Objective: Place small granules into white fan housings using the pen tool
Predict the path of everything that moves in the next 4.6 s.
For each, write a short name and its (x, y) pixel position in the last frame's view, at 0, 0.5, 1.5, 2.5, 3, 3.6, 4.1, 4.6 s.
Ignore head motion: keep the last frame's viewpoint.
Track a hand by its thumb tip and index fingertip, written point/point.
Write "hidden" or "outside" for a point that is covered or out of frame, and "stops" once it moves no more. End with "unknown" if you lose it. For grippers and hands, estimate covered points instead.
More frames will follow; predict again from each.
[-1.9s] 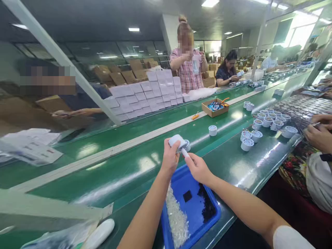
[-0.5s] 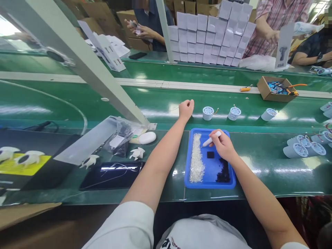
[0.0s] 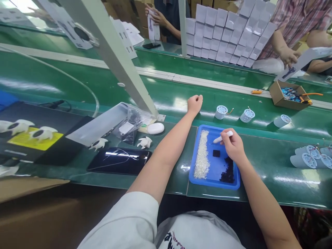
white pen tool: (223, 137) (223, 137) (236, 142) (232, 141) (233, 142) (235, 141) (236, 136) (229, 140)
right hand: (220, 132)/(221, 137) (222, 132)/(222, 137) (232, 131)/(240, 143) (228, 132)/(232, 143) (230, 133)/(234, 145) (231, 132)/(234, 144) (237, 124)/(238, 135) (225, 132)/(228, 140)

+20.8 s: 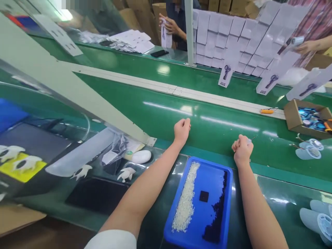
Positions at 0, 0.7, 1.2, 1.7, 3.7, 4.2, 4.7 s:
white pen tool: (248, 142) (237, 140) (235, 141) (239, 139) (243, 127) (242, 103) (250, 114)
left hand: (188, 119)/(188, 127) (191, 123)/(189, 129) (194, 125)/(190, 131) (198, 126)/(190, 133) (204, 124)/(201, 122) (197, 126)/(192, 124) unknown
right hand: (239, 133)/(242, 146) (233, 134)/(236, 144) (231, 135)/(234, 145) (235, 133)/(237, 141) (239, 123)/(236, 127) (237, 110)/(235, 117) (245, 118)/(242, 123)

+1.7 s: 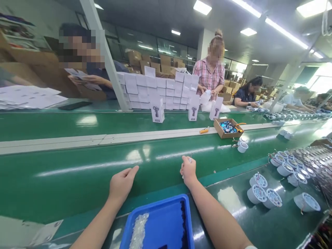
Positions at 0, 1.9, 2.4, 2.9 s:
white pen tool: (189, 160) (190, 148) (175, 130) (179, 136)
left hand: (137, 167)/(128, 181) (148, 162)/(144, 163) (133, 169)/(127, 169) unknown
right hand: (182, 156)/(187, 163) (185, 147)/(184, 151) (173, 136)/(174, 143) (176, 141)/(177, 145)

